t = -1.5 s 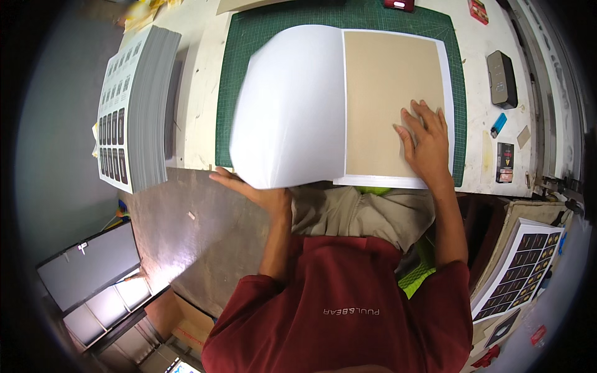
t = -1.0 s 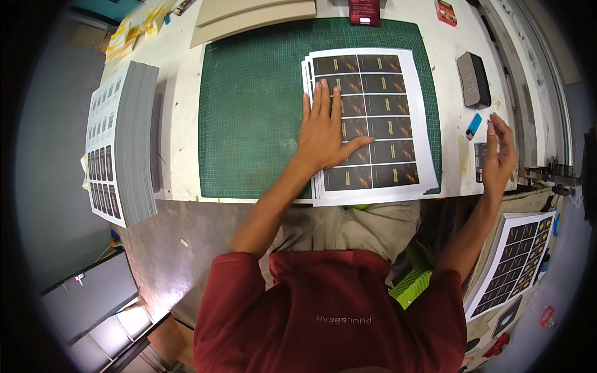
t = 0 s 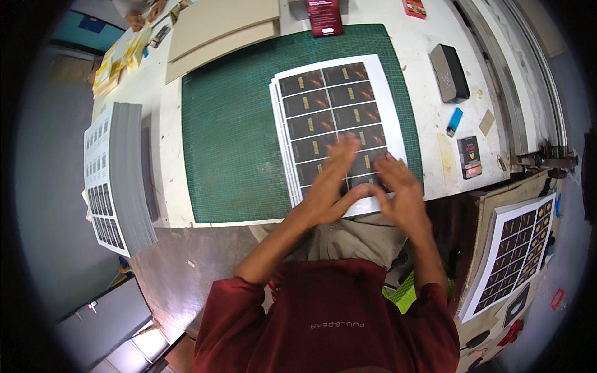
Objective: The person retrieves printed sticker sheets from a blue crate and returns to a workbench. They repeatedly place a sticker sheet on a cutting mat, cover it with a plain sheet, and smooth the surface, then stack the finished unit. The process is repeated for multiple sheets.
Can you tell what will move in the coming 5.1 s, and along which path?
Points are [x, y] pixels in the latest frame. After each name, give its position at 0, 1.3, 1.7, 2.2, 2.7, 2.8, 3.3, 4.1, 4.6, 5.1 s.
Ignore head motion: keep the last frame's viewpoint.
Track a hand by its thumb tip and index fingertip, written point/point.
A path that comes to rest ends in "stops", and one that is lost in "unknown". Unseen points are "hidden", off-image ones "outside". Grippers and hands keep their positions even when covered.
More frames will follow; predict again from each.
printed sticker sheet with dark labels: [338, 133] [336, 146] [333, 148] [334, 148] [308, 141] stops
printed sticker sheet with dark labels: [513, 254] [513, 254] [513, 254] [513, 254] [504, 248] [501, 248] [503, 251] [508, 259] [529, 255] hidden
left hand: [361, 182]/[352, 143] [310, 93]/[288, 76] [339, 71]/[316, 67] [329, 77]/[315, 46] [246, 152]/[230, 136] [248, 160]/[231, 143] [254, 158]/[234, 144] [154, 34]/[139, 28] [170, 19]/[158, 12] outside
right hand: [374, 183]/[380, 161] [383, 231]/[385, 214] [343, 226]/[345, 205] [378, 247]/[389, 230] [520, 276]/[507, 291] [519, 273]/[510, 289] [518, 279]/[518, 289] [526, 295]/[525, 302] [532, 310]/[532, 311] unknown

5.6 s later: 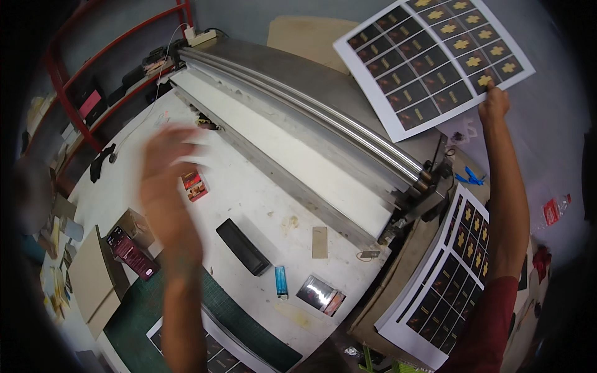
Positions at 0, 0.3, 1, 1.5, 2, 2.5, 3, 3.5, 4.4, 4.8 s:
printed sticker sheet with dark labels: [434, 61] [368, 84] [209, 219] hidden outside stops
plain tan cardboard sheet: [91, 275] [91, 275] [91, 275] [91, 275] [91, 275] [91, 275] [90, 281] [92, 282] [218, 332] [211, 354]
left hand: [182, 163]/[189, 147] [301, 152]/[301, 165] [144, 286]/[149, 276] unknown
right hand: [487, 79]/[490, 78] [413, 69]/[407, 67] [341, 217]/[324, 199] unknown

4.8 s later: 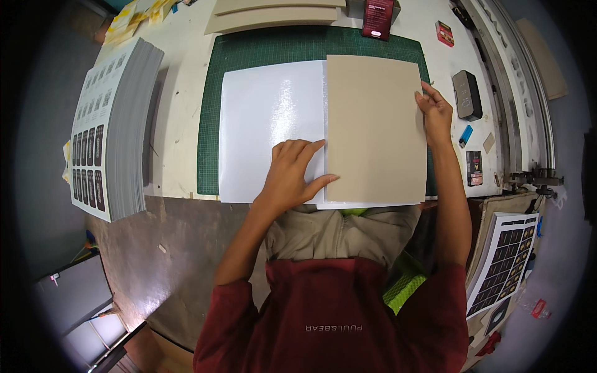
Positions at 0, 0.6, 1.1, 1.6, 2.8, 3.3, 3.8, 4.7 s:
printed sticker sheet with dark labels: [312, 131] [312, 131] [312, 131] [312, 131] [299, 141] [375, 128] [373, 137] [365, 132]
left hand: [333, 178]/[324, 143] [333, 180]/[328, 154] [334, 180]/[328, 155] [335, 179]/[328, 155] [314, 161]/[296, 132] [358, 160]/[333, 110] [414, 107]/[404, 75] [363, 170]/[359, 132]
right hand: [416, 95]/[419, 85] [411, 94]/[415, 84] [411, 96]/[415, 86] [411, 97]/[418, 87] [376, 159]/[379, 144] [388, 189]/[399, 162] [384, 194]/[394, 167] [390, 195]/[404, 173]

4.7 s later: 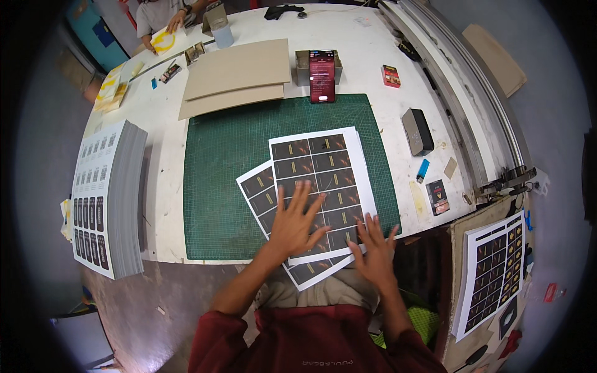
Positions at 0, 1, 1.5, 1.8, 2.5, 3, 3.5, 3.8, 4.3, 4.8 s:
printed sticker sheet with dark labels: [263, 200] [263, 200] [327, 257] hidden hidden hidden hidden hidden hidden hidden
printed sticker sheet with dark labels: [494, 272] [494, 272] [494, 272] [494, 272] [494, 272] [487, 277] [484, 281] [516, 278] [571, 162] [512, 114]
left hand: [325, 227]/[316, 194] [289, 215]/[265, 193] [304, 269]/[286, 232] [299, 264]/[292, 245] [311, 263]/[303, 230] [310, 264]/[310, 232] [342, 258]/[341, 214] [381, 244]/[392, 196] [490, 149]/[484, 132] [490, 122]/[482, 128]
right hand: [355, 244]/[365, 222] [365, 194]/[380, 175] [362, 262]/[373, 220] [365, 254]/[368, 230] [488, 267]/[502, 265] [496, 290]/[496, 306] [498, 302]/[501, 310] [524, 321]/[528, 320] [576, 201]/[577, 201] [538, 127]/[535, 131]

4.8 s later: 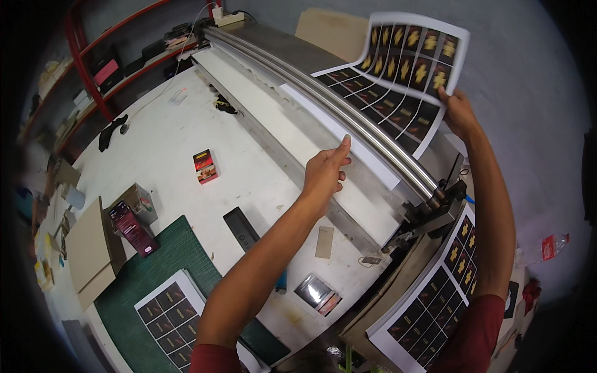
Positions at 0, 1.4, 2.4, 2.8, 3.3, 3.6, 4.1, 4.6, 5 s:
printed sticker sheet with dark labels: [396, 89] outside [161, 357] [165, 356] [156, 362] [144, 370] stops
plain tan cardboard sheet: [87, 242] [87, 242] [87, 242] [87, 242] [87, 242] [88, 247] [84, 272] outside [177, 326]
right hand: [442, 86]/[440, 92] [129, 302]/[127, 284] [266, 356]/[267, 344] [274, 357]/[276, 347] [171, 332]/[160, 321] [108, 270]/[97, 255] [110, 291]/[97, 289] [229, 351]/[212, 352] [221, 329]/[217, 309]

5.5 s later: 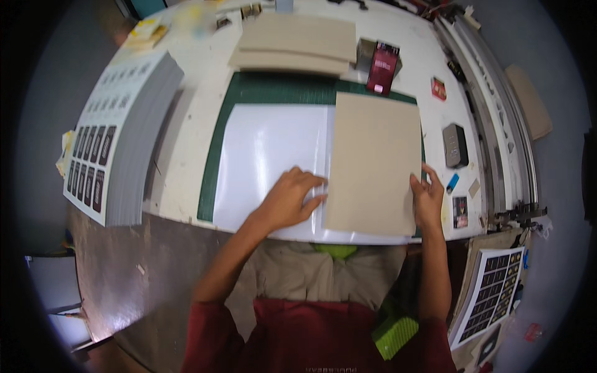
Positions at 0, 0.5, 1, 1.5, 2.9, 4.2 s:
plain tan cardboard sheet: [375, 163] [366, 171] [365, 173] [363, 174] stops
left hand: [322, 197]/[323, 179] [324, 221]/[321, 185] [323, 222]/[322, 188] [323, 222]/[324, 191] [326, 223]/[324, 193] [276, 243]/[222, 234]
right hand: [412, 175]/[418, 162] [405, 182]/[411, 169] [403, 184]/[410, 171] [402, 186]/[408, 172] [386, 201]/[400, 187] [360, 210]/[364, 194]

